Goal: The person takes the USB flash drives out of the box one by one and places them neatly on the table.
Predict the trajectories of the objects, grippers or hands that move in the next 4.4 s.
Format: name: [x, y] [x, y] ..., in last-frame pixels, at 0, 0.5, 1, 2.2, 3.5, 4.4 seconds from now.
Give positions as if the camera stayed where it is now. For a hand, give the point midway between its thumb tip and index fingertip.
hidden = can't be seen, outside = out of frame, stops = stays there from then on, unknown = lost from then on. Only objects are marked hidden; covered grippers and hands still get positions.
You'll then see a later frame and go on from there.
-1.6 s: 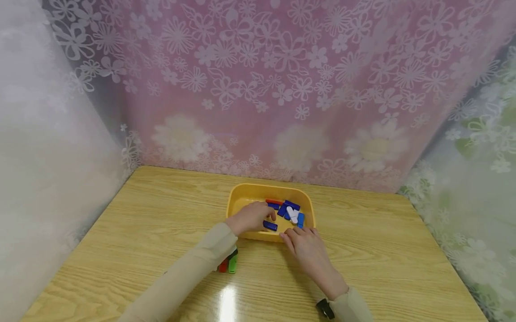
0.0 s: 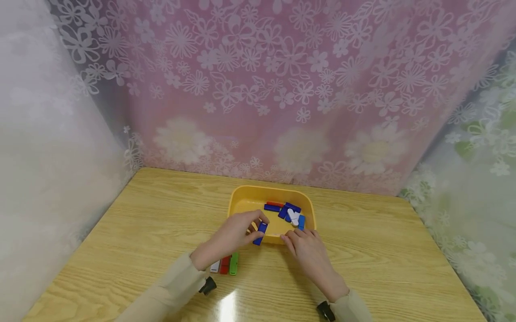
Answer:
dark blue USB flash drive: [260, 233] [248, 260] [246, 260] [242, 265] stops
rounded white USB flash drive: [293, 216] [293, 216] [293, 216] [293, 216] [293, 220] [287, 229]
left hand: [271, 229] [259, 256] [257, 262] [260, 231] [299, 221] [291, 229]

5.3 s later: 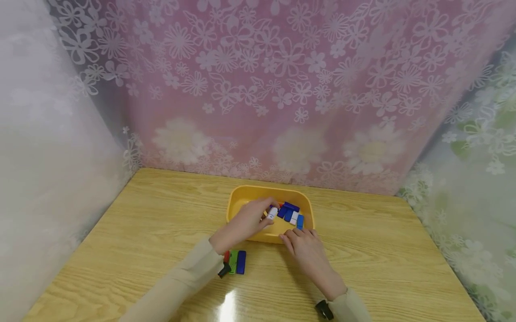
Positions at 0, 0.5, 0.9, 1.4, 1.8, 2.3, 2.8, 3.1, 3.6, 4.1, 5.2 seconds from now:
rounded white USB flash drive: [271, 216] [262, 253] [255, 262] [252, 263] stops
dark blue USB flash drive: [270, 207] [270, 207] [270, 207] [270, 207] [270, 207] [270, 207] [270, 207] [275, 207] [274, 215] [276, 214] [267, 230]
left hand: [283, 215] [272, 247] [264, 258] [263, 263] [260, 261] [261, 231] [281, 206] [285, 206] [280, 212] [282, 216] [278, 225]

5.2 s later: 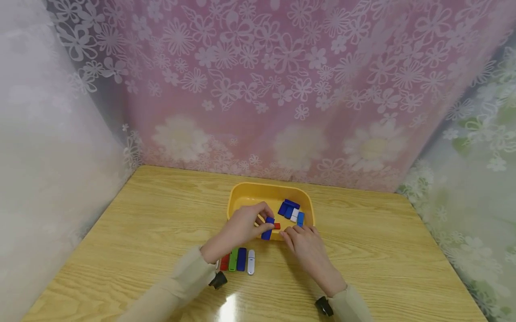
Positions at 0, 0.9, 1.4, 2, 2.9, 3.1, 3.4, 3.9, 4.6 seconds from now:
dark blue USB flash drive: [268, 228] [264, 263] stops
red USB flash drive: [275, 226] [275, 226] [275, 226] [275, 226] [276, 226] [274, 221] [272, 220] [265, 210] [271, 239]
left hand: [278, 222] [274, 259] [271, 265] [274, 233] [281, 225] [279, 221] [275, 219] [276, 208] [282, 233]

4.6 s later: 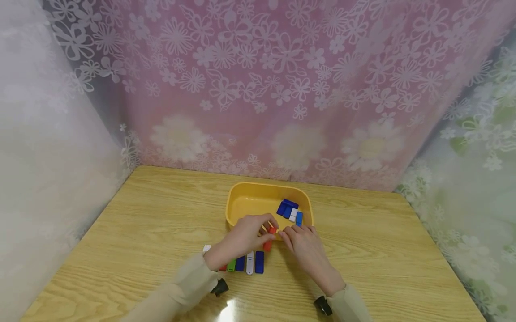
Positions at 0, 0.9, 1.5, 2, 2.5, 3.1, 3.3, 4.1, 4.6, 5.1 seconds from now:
red USB flash drive: [269, 239] [273, 260] [270, 262] stops
left hand: [281, 233] [280, 257] [280, 265] [278, 246] [264, 218] [254, 232] stops
right hand: [288, 235] [287, 235] [287, 235] [287, 235] [287, 235] [287, 235] [287, 235] [287, 227] [280, 226] [282, 229]

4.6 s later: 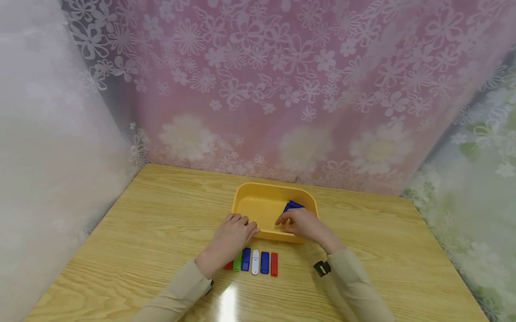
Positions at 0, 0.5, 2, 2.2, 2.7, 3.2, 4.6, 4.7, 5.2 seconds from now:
rectangular white USB flash drive: hidden [279, 231] [287, 253] [286, 260] [284, 262] stops
right hand: [286, 227] [288, 230] [290, 248] [289, 256] [288, 260] [290, 252] [296, 206] [295, 207] [292, 203]

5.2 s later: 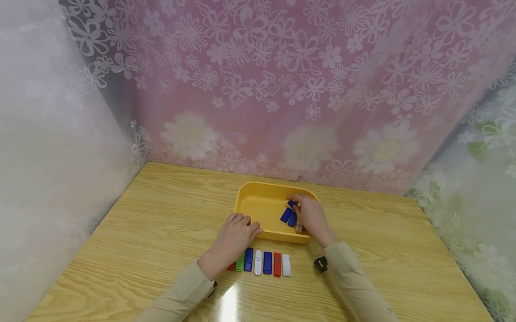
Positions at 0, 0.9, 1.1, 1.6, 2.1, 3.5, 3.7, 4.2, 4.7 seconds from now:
dark blue USB flash drive: [293, 205] [305, 209] [305, 223] [299, 258] [298, 264] [297, 268] stops
right hand: [295, 203] [309, 202] [308, 217] [302, 252] [301, 259] [299, 211] [293, 207] [289, 215] [291, 207]

